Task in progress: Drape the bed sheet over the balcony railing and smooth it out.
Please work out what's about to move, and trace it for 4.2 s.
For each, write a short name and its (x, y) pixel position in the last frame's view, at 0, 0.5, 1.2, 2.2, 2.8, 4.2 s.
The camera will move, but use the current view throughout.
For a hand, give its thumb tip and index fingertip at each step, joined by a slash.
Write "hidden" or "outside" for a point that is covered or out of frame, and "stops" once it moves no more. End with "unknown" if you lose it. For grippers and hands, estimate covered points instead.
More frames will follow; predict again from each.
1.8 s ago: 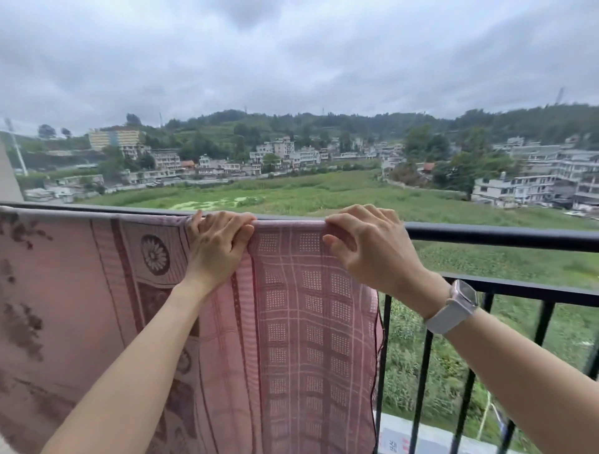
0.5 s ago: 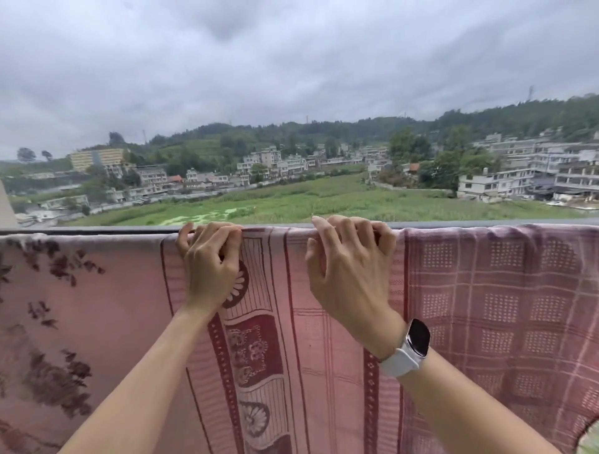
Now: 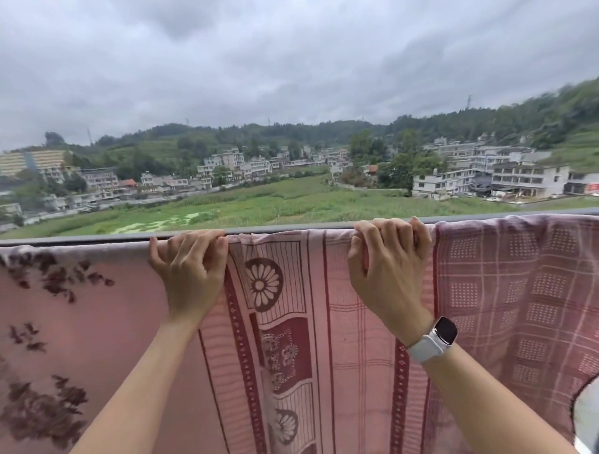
pink patterned bed sheet: (271, 342) (201, 347) (123, 354) outside outside outside
left hand: (224, 236)/(224, 237) (166, 233)/(175, 237) (72, 245)/(87, 246) outside outside outside
right hand: (359, 236)/(361, 232) (256, 250)/(265, 227) (173, 264)/(182, 235) (22, 275)/(35, 249) (25, 262)/(43, 247) outside

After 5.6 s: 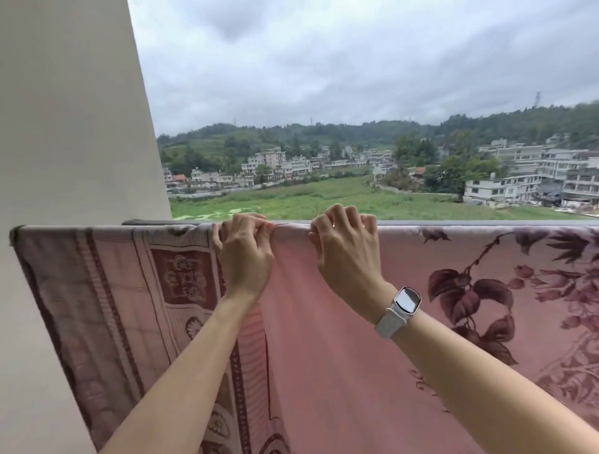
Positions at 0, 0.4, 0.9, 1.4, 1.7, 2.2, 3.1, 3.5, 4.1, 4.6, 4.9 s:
pink patterned bed sheet: (328, 342) (284, 344) (254, 327) (228, 313) (196, 310) (157, 313) (135, 314) (154, 317) (183, 337) (211, 323) (220, 324)
left hand: (268, 220)/(268, 227) (203, 218)/(200, 224) (164, 220)/(166, 222) (113, 219)/(115, 224) (77, 216)/(84, 220) (33, 227)/(40, 223) (18, 228)/(21, 229) (16, 241)/(24, 243) (33, 318)/(36, 318) (43, 361)/(36, 370) (33, 382)/(23, 399)
right hand: (321, 240)/(323, 233) (258, 237)/(269, 214) (197, 229)/(204, 221) (140, 231)/(153, 227) (107, 226)/(109, 226) (67, 224)/(76, 227) (31, 231)/(46, 222) (45, 285)/(43, 268) (66, 341)/(69, 322) (102, 403)/(103, 375) (113, 427)/(122, 401)

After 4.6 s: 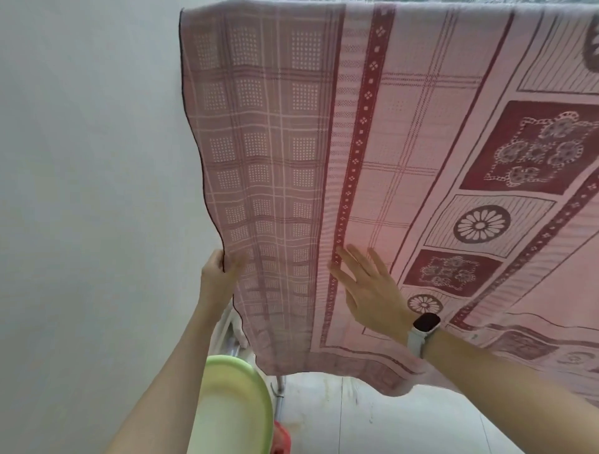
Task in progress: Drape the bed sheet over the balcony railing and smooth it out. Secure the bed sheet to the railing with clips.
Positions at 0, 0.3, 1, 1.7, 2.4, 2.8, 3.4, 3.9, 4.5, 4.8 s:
pink patterned bed sheet: (402, 201) (395, 202) (446, 209) outside outside outside outside outside stops
left hand: (246, 253)/(241, 264) (218, 275)/(217, 293) (413, 257)/(421, 224) outside outside outside unknown
right hand: (348, 293)/(333, 264) (365, 314)/(350, 289) (489, 280)/(474, 247) outside outside unknown

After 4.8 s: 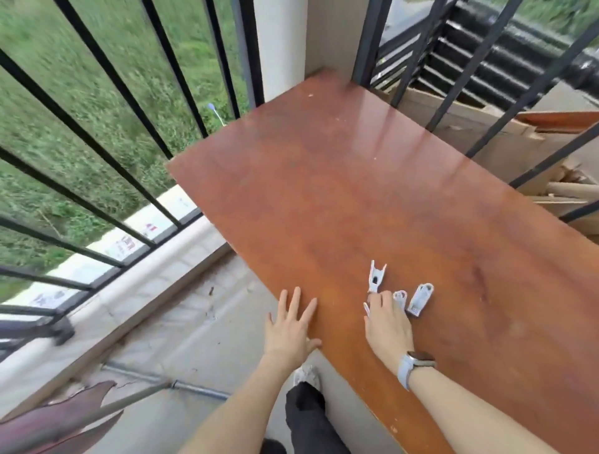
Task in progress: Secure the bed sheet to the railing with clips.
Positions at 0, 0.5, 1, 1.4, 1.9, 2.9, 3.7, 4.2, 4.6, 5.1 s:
white plastic clip: (368, 307) (207, 307) outside hidden outside outside hidden hidden hidden hidden
left hand: (320, 336)/(314, 295) (149, 351)/(140, 324) unknown
right hand: (370, 327)/(373, 316) (203, 316)/(205, 291) outside unknown

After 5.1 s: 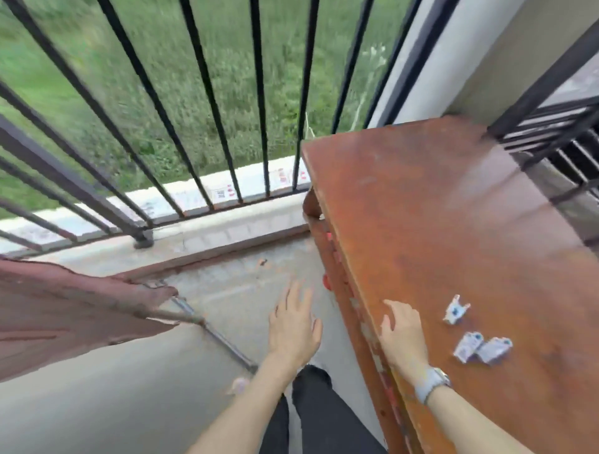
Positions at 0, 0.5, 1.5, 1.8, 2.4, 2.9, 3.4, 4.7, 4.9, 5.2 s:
pink patterned bed sheet: (61, 314) (61, 314) outside outside outside outside outside outside stops
white plastic clip: (456, 310) (458, 303) (97, 260) (79, 267) (102, 279) (101, 282) (119, 270) (82, 284) stops
left hand: (323, 316)/(314, 284) (385, 339)/(386, 308) (63, 282)/(28, 307) (41, 302)/(44, 307) (59, 300)/(59, 302) (59, 260)/(53, 287) (37, 269)/(49, 294) (71, 307)/(69, 300) (131, 322)/(120, 309) (279, 305)/(275, 281)
right hand: (391, 322)/(387, 307) (448, 303)/(464, 303) (85, 269)/(86, 256) (75, 277)/(74, 272) (95, 285)/(99, 282) (84, 288)/(96, 288) (107, 271)/(114, 274) (102, 293)/(105, 260) (163, 288)/(164, 272) (325, 303)/(319, 290)

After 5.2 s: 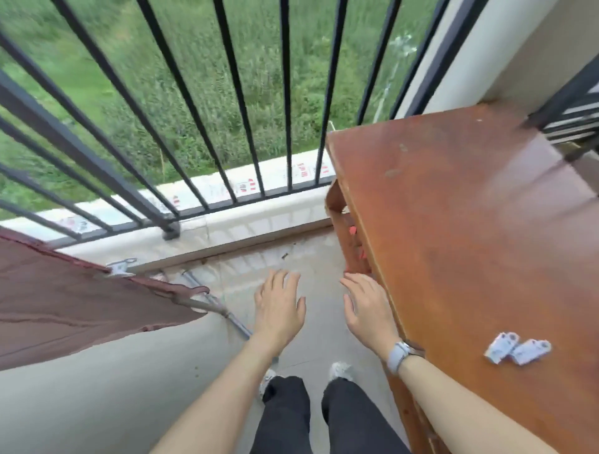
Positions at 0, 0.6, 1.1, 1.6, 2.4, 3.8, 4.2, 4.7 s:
white plastic clip: (502, 347) (512, 345) (330, 329) outside hidden hidden hidden hidden
left hand: (304, 296)/(300, 272) (432, 365)/(437, 322) (321, 331)/(307, 307) outside unknown
right hand: (350, 296)/(344, 283) (501, 367)/(497, 344) (345, 316)/(342, 312) outside unknown

